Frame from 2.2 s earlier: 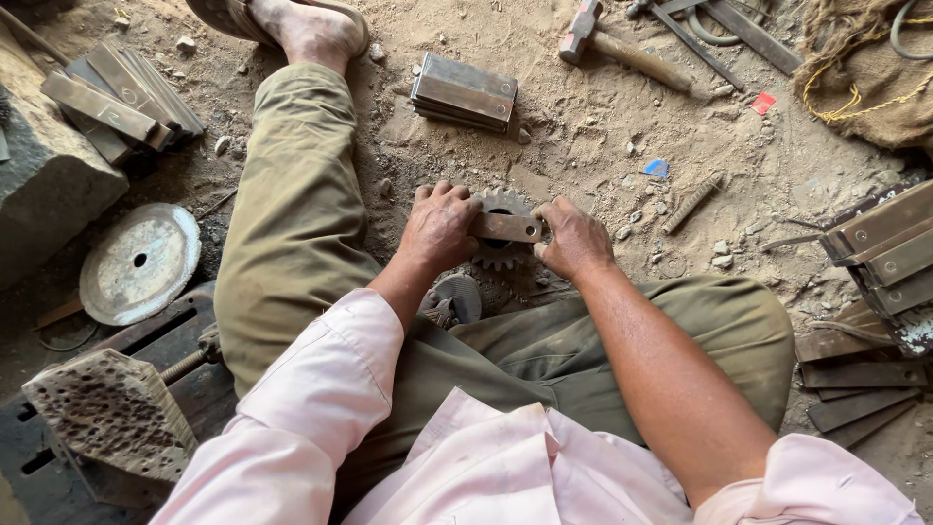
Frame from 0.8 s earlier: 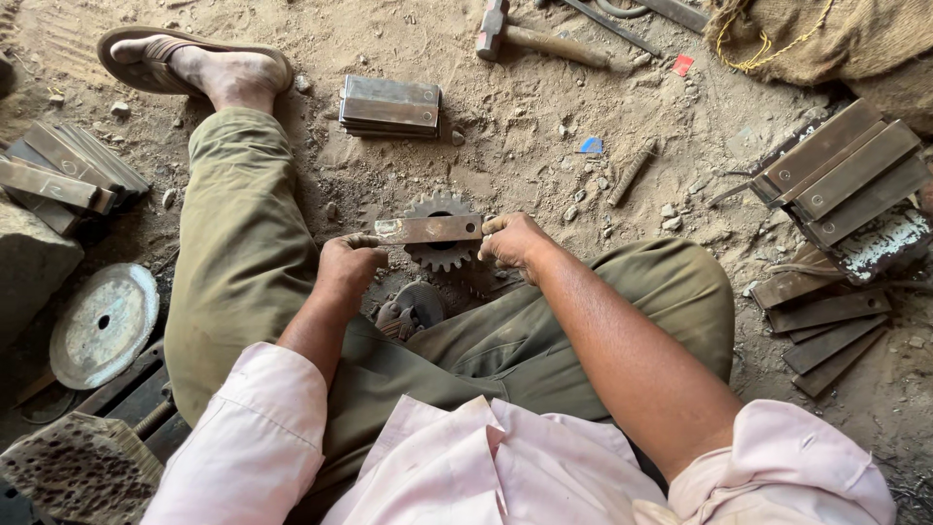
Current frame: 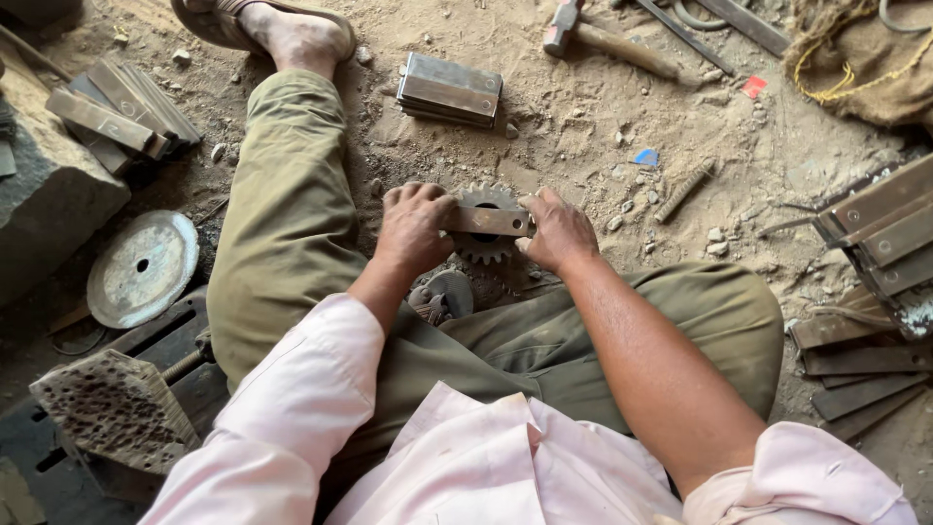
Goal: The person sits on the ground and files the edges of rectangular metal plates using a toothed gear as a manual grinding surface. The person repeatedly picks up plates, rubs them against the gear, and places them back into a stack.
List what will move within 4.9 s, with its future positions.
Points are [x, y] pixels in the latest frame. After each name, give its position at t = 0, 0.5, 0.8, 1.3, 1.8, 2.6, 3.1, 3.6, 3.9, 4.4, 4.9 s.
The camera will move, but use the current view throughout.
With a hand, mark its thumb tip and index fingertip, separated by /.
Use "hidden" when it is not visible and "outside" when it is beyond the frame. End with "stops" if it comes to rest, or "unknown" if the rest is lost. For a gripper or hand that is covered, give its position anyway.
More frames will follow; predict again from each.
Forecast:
metal template bar with a hole: [478, 219] [474, 222] [473, 226] [461, 222] [462, 222] [465, 223] [467, 223] [468, 222] [470, 221] [469, 223] [477, 179]
small white chalk piece: hidden hidden [543, 224] [524, 226] [522, 227] hidden hidden [521, 223] [534, 217] [557, 205] [581, 193]
left hand: [442, 242]/[449, 199] [444, 233]/[451, 204] [459, 244]/[476, 206] [482, 245]/[499, 228] [485, 249]/[501, 227] [492, 245]/[501, 230] [489, 245]/[503, 231] [490, 246]/[505, 232] [489, 245]/[503, 231] [486, 241]/[503, 230] [478, 194]/[481, 189]
right hand: [521, 247]/[523, 207] [514, 246]/[518, 222] [523, 230]/[528, 209] [522, 233]/[523, 228] [517, 231]/[518, 227] [522, 217]/[524, 231] [522, 234]/[522, 239] [520, 230]/[518, 229] [526, 233]/[518, 233] [527, 223]/[523, 234] [568, 194]/[565, 187]

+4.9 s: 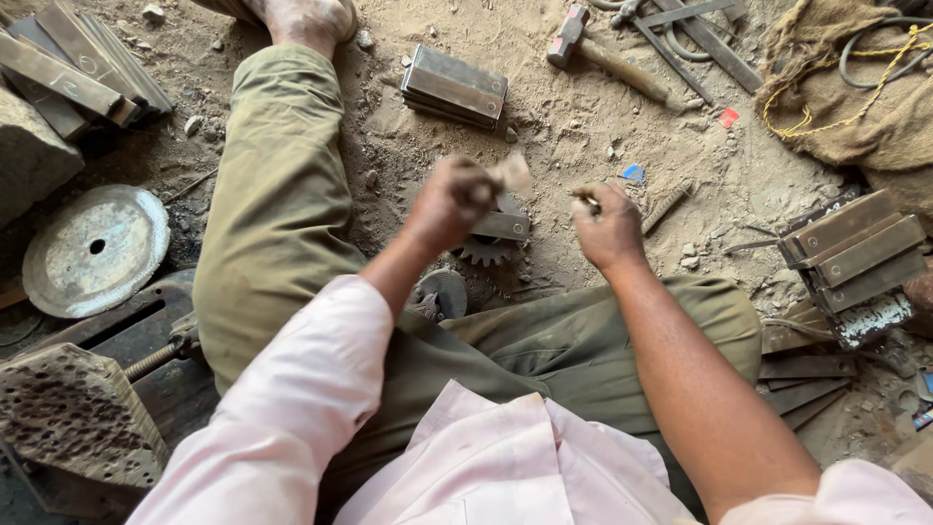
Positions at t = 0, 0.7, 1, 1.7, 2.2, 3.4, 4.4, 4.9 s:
metal template bar with a hole: [496, 179] [327, 83] [333, 84] [386, 105] [424, 184] [429, 238] [423, 211] [497, 216]
rectangular steel plate: [493, 225] [468, 129] [447, 45] [472, 62] stops
rectangular steel plate: hidden hidden hidden hidden [855, 246] [867, 278] [497, 220] [504, 239]
small white chalk piece: [589, 203] hidden hidden [508, 58] hidden hidden hidden [587, 206]
left hand: [495, 194]/[500, 189] [338, 76]/[317, 52] [344, 74]/[324, 51] [400, 107]/[387, 85] [438, 173]/[430, 148] [441, 229]/[433, 204] [439, 218]/[426, 194] [490, 234]/[498, 221]
right hand: [576, 203]/[573, 195] [478, 161]/[481, 147] [458, 77]/[460, 56] [484, 78]/[505, 54] [860, 264]/[858, 276] [864, 272]/[888, 300] [514, 213]/[501, 207] [558, 221]/[569, 199]

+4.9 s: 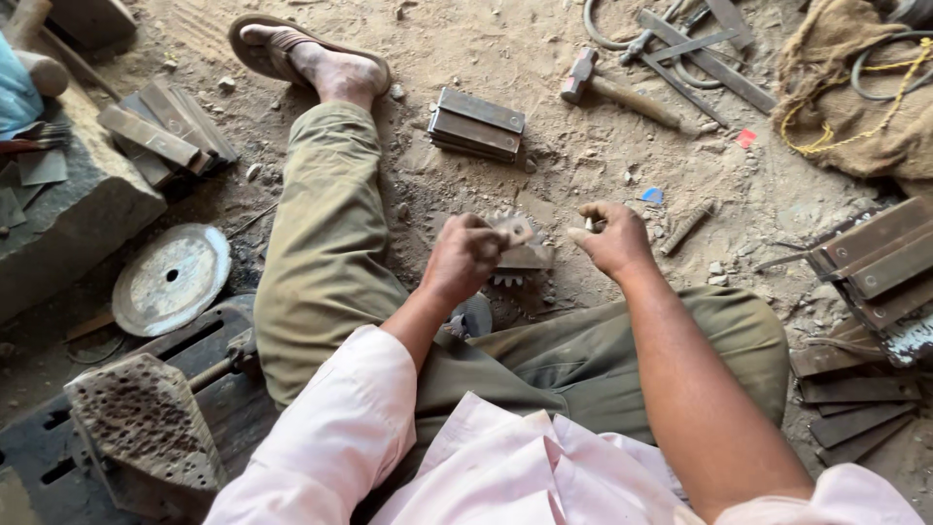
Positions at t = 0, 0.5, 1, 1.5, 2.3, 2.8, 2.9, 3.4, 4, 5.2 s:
left hand: [498, 253]/[504, 240] [495, 273]/[516, 219] [480, 263]/[489, 206] [455, 265]/[438, 218] [474, 263]/[480, 224] [483, 257]/[484, 229] [484, 257]/[484, 230] [479, 264]/[471, 216] [465, 270]/[462, 265] [491, 262]/[504, 228]
right hand: [562, 238]/[572, 218] [557, 276]/[552, 245] [549, 269]/[553, 241] [547, 274]/[548, 255] [551, 268]/[549, 232] [544, 265]/[545, 242] [542, 266]/[544, 243] [547, 268]/[554, 233] [548, 279]/[545, 254] [554, 261]/[544, 234]

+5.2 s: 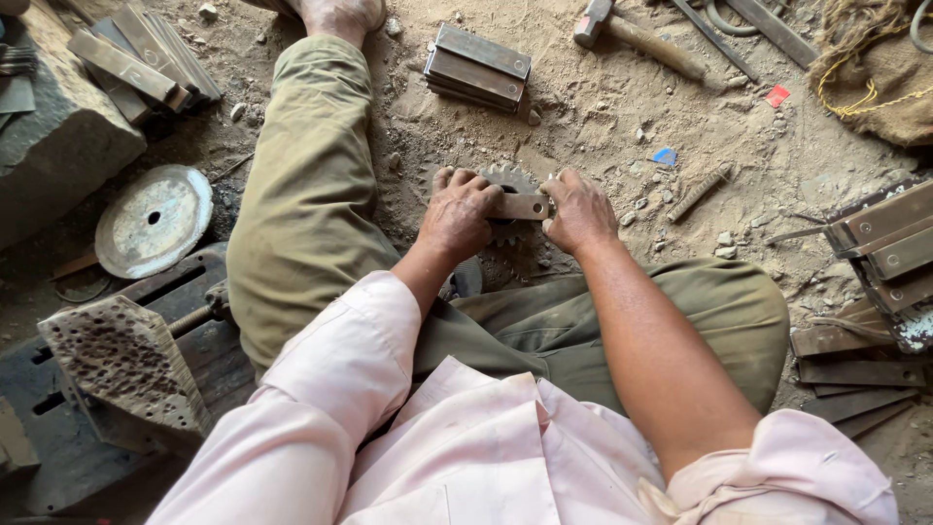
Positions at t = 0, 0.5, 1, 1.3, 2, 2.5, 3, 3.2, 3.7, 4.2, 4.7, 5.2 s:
small white chalk piece: hidden hidden [543, 209] [544, 207] hidden hidden hidden [540, 205] [544, 205] [565, 195] [588, 183] [614, 170]
left hand: [480, 224]/[496, 187] [482, 217]/[507, 170] [501, 216]/[518, 205] [501, 217]/[519, 207] [505, 218]/[519, 209] [508, 216]/[518, 210] [504, 214]/[518, 208] [507, 214]/[518, 209] [505, 215]/[517, 209] [509, 217]/[519, 210] [509, 216]/[520, 208] [506, 208]/[516, 202]
right hand: [548, 226]/[540, 196] [553, 208]/[545, 194] [545, 213]/[544, 206] [543, 211]/[541, 209] [551, 207]/[544, 214] [540, 200]/[543, 214] [536, 209]/[539, 212] [537, 206]/[540, 209] [539, 208]/[540, 206] [542, 212]/[539, 208] [539, 201]/[538, 209] [601, 169]/[594, 169]

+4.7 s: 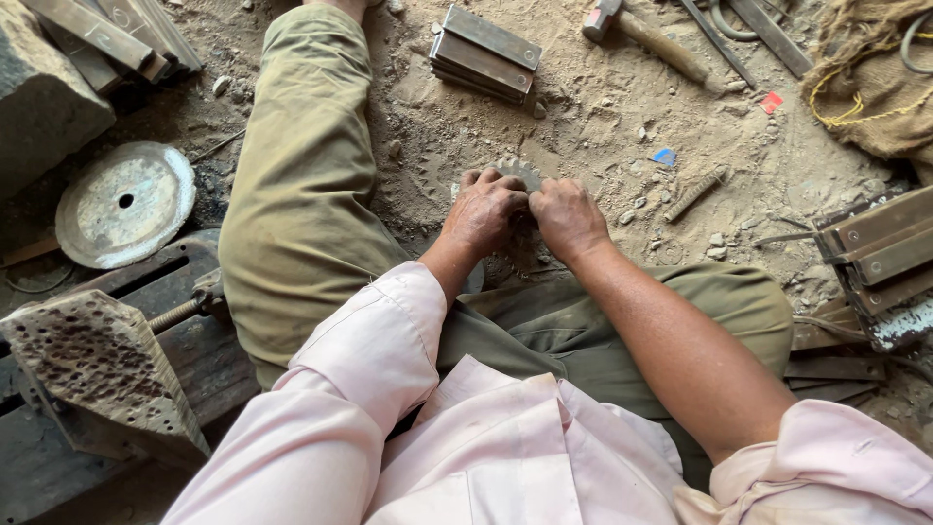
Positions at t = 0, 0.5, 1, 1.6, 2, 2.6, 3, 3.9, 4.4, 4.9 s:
metal template bar with a hole: [499, 198] [510, 196] [358, 98] [361, 66] [374, 70] [424, 137] [449, 133] [427, 143] [437, 131] [432, 137]
rectangular steel plate: hidden hidden [498, 203] [484, 57] stops
rectangular steel plate: [901, 257] [901, 257] [901, 257] [901, 257] [901, 257] [901, 257] [901, 257] [897, 257] [879, 268] [506, 183]
small white chalk piece: [598, 185] [626, 174] [589, 139] [537, 89] [496, 49] hidden hidden hidden hidden hidden
left hand: [517, 214]/[528, 207] [515, 206]/[525, 200] [369, 110]/[359, 89] [369, 82]/[358, 60] [387, 93]/[377, 77] [444, 158]/[437, 141] [445, 156]/[439, 140] [437, 149]/[431, 131] [444, 152]/[438, 138] [444, 156]/[436, 140]
right hand: [545, 200]/[544, 208] [613, 172]/[606, 172] [507, 222]/[504, 187] [492, 82]/[494, 61] [481, 90]/[490, 72] [761, 396]/[743, 368] [902, 343]/[899, 335] [896, 249]/[905, 271] [887, 241]/[911, 240] [526, 190]/[531, 197]

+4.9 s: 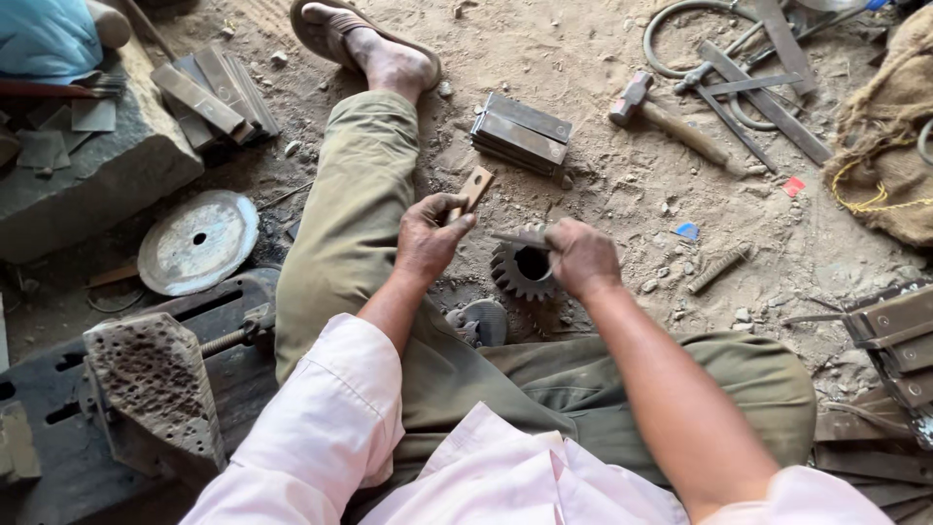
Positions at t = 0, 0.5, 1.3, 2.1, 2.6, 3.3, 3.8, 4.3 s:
metal template bar with a hole: [465, 201] [532, 254] [537, 256] [532, 257] stops
rectangular steel plate: [531, 242] [539, 270] hidden hidden hidden hidden hidden hidden
left hand: [474, 217]/[469, 204] [528, 268]/[536, 261] [519, 272]/[548, 221] [488, 271]/[472, 223] [485, 263]/[490, 245] [490, 271]/[487, 230] [483, 276]/[466, 232] [480, 275]/[463, 234]
right hand: [549, 249]/[554, 255] [581, 276]/[594, 247] [572, 279]/[567, 255] [574, 289]/[577, 266] [579, 273]/[574, 260] [581, 281]/[579, 260] stops

